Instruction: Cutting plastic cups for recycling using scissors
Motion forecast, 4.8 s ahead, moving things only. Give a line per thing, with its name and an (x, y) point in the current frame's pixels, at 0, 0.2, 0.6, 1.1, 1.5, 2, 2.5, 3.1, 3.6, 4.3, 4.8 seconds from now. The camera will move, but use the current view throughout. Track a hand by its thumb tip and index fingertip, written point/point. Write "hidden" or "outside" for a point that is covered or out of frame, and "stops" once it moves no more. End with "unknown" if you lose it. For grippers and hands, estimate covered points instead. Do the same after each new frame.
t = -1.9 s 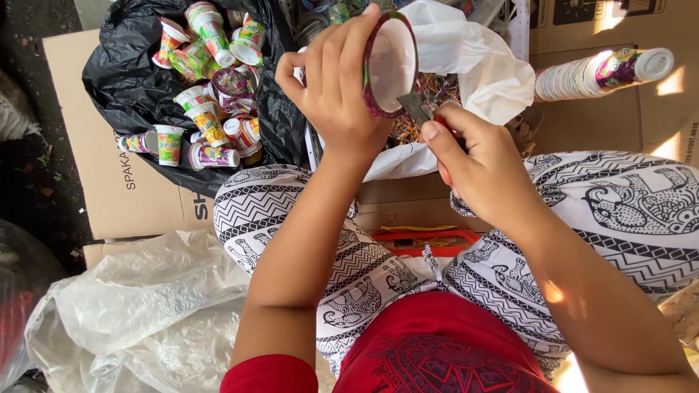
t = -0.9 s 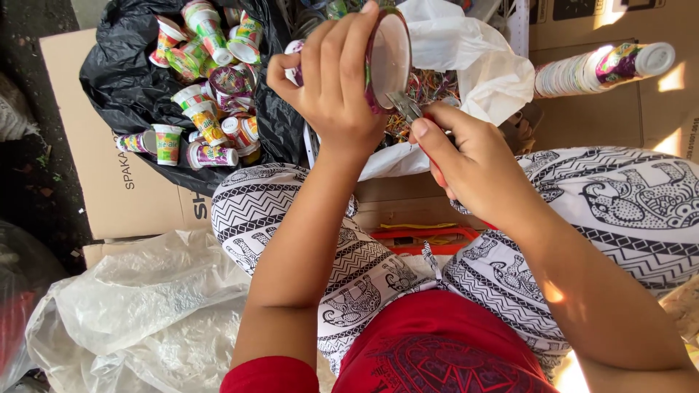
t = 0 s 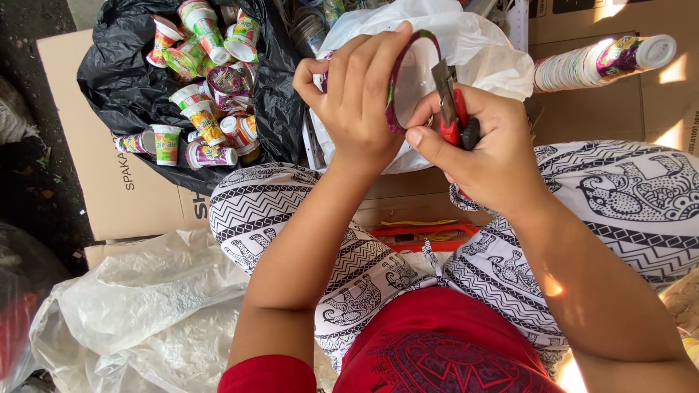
purple plastic drink cup: (395, 81) (394, 80) (388, 78) (403, 83) (390, 49) (389, 51) (424, 119) (421, 99) (454, 37) (470, 29) (411, 61)
red utility knife: (454, 118) (457, 120) (492, 113) (464, 122) (496, 101) (485, 90) (507, 106) (514, 107) (448, 104) (477, 77) (478, 85)
left hand: (421, 67)/(404, 26) (433, 72)/(399, 23) (413, 63)/(381, 19) (430, 72)/(412, 27) (417, 66)/(386, 10) (428, 80)/(361, 20) (441, 144)/(416, 83) (398, 107)/(384, 67) (282, 51)/(265, 31) (220, 66)/(212, 60) (401, 65)/(432, 65)
right hand: (414, 138)/(418, 130) (420, 144)/(422, 137) (445, 124)/(444, 114) (428, 135)/(428, 135) (452, 99)/(455, 94) (454, 81)/(448, 61) (474, 94)/(467, 82) (470, 104)/(478, 95) (440, 79)/(448, 78) (475, 67)/(479, 58) (446, 87)/(452, 81)

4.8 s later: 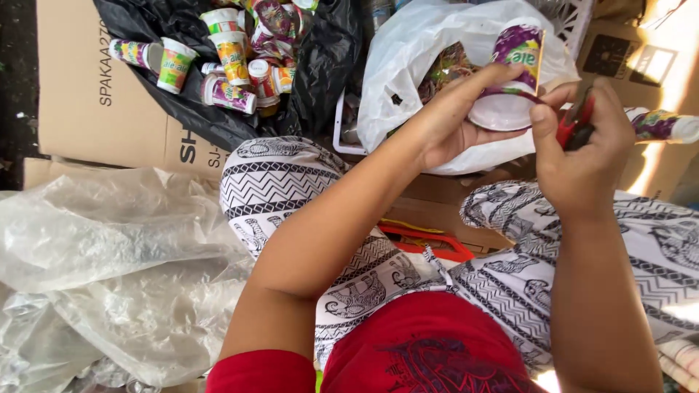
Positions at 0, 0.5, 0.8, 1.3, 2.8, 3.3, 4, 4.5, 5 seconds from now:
purple plastic drink cup: (513, 71) (508, 17) (526, 26) (541, 43) (546, 49) (543, 42) (540, 35) (522, 23) (523, 29)
red utility knife: (577, 118) (562, 154) (538, 171) (546, 185) (549, 198) (549, 194) (545, 186) (534, 183) (533, 179)
left hand: (507, 72)/(527, 82) (506, 38)/(517, 28) (518, 58)/(528, 31) (535, 86)/(547, 35) (551, 82)/(559, 33) (548, 68)/(551, 18) (555, 62)/(551, 11) (542, 49)/(531, 19) (545, 49)/(522, 8)
right hand: (539, 109)/(550, 105) (568, 122)/(547, 104) (553, 137)/(531, 127) (574, 139)/(529, 153) (569, 143)/(533, 169) (568, 139)/(530, 166) (566, 130)/(527, 159) (551, 128)/(519, 155) (549, 121)/(520, 150)

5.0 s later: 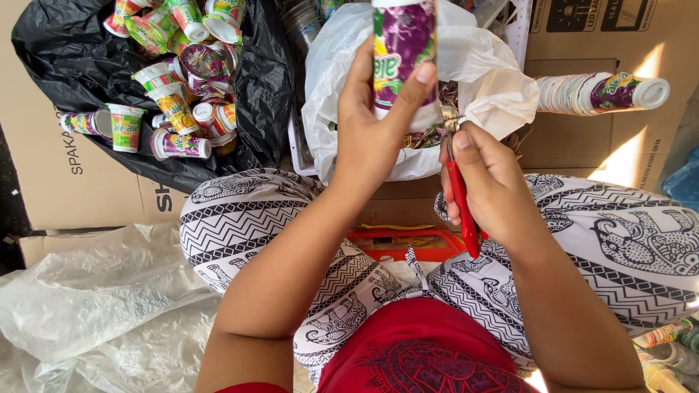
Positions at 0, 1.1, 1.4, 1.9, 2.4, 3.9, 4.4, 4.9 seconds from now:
purple plastic drink cup: (405, 57) (424, 57) (415, 63) (398, 54) (405, 59) (376, 53) (382, 53) (387, 55)
left hand: (426, 76)/(403, 34) (422, 86)/(416, 50) (427, 89)/(402, 50) (415, 79)/(374, 41) (423, 80)/(367, 37) (386, 64)/outside (392, 65)/outside (400, 69)/outside
right hand: (461, 134)/(444, 163) (471, 127)/(452, 156) (470, 131)/(450, 159) (465, 134)/(447, 161) (463, 132)/(446, 160) (462, 143)/(428, 145) (459, 147)/(429, 146) (454, 149)/(429, 141)

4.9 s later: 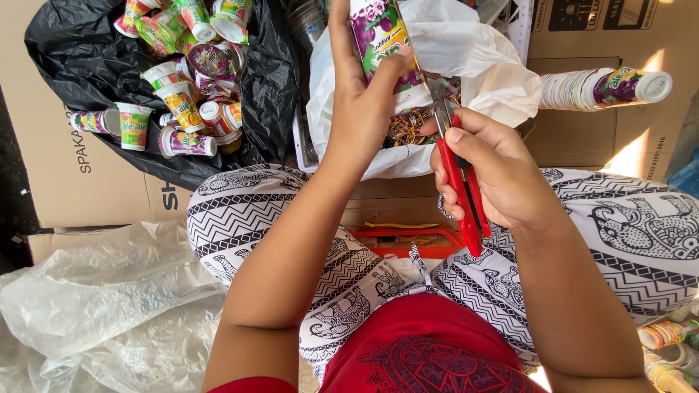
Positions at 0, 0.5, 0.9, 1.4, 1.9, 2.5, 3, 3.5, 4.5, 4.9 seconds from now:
purple plastic drink cup: (386, 46) (386, 49) (389, 46) (403, 50) (389, 50) stops
left hand: (398, 59)/outside (400, 58)/outside (406, 56)/outside (402, 51)/(364, 7) (392, 47)/(343, 0) (402, 49)/outside (403, 46)/outside (406, 51)/outside (408, 52)/outside (408, 49)/outside
right hand: (453, 136)/(428, 130) (447, 133)/(430, 126) (452, 130)/(433, 124) (477, 119)/(444, 123) (469, 123)/(432, 123) (469, 125)/(429, 125) (461, 134)/(428, 130) (461, 139)/(428, 135) (452, 139)/(423, 138) (450, 139)/(423, 132)

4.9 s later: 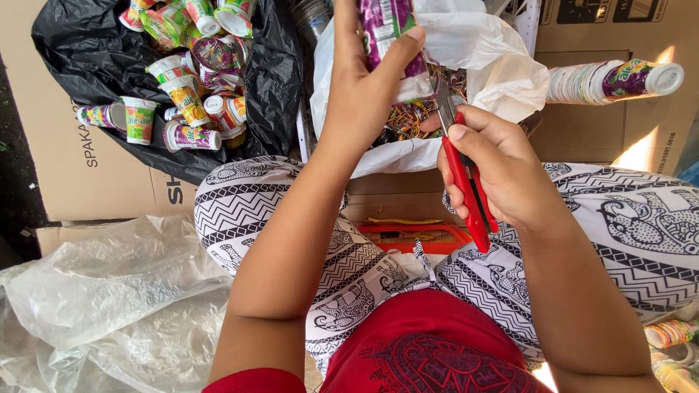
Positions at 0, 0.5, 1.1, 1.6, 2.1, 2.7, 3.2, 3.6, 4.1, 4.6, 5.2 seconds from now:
red utility knife: (463, 169) (468, 166) (465, 174) (461, 167) (456, 163) (469, 166) (462, 166) (460, 167) (458, 161) (451, 157) (468, 151)
left hand: (413, 38)/outside (400, 41)/outside (410, 35)/outside (404, 31)/outside (413, 40)/outside (398, 38)/outside (394, 40)/outside (404, 42)/outside (410, 45)/outside (403, 41)/outside (403, 42)/outside
right hand: (455, 131)/(427, 125) (468, 125)/(435, 122) (463, 123)/(432, 124) (454, 128)/(428, 127) (450, 128)/(425, 125) (470, 122)/(438, 123) (459, 126)/(430, 126) (455, 128)/(428, 125) (453, 124)/(432, 123) (445, 116)/(425, 117) (473, 102)/(440, 103)

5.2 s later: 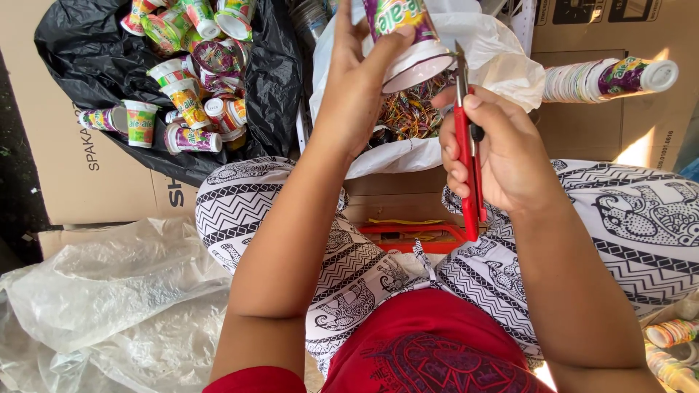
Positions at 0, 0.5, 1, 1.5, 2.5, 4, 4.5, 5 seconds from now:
purple plastic drink cup: (404, 33) (416, 30) (411, 27) (408, 32) (402, 62) (490, 82) (491, 58) (450, 44)
red utility knife: (466, 147) (468, 146) (470, 155) (468, 154) (510, 130) (591, 50) (552, 39) (545, 44)
left hand: (401, 41)/outside (401, 49)/(409, 2) (418, 44)/(410, 2) (418, 46)/(404, 1) (370, 32)/(414, 26) (479, 134)/(490, 38) (437, 102)/(430, 8) (461, 80)/(437, 7)
right hand: (471, 99)/(439, 100) (474, 98)/(442, 97) (474, 101)/(441, 103) (470, 101)/(435, 101) (484, 107)/(486, 81) (516, 71)/(532, 19) (503, 67)/outside (475, 77)/(514, 27)

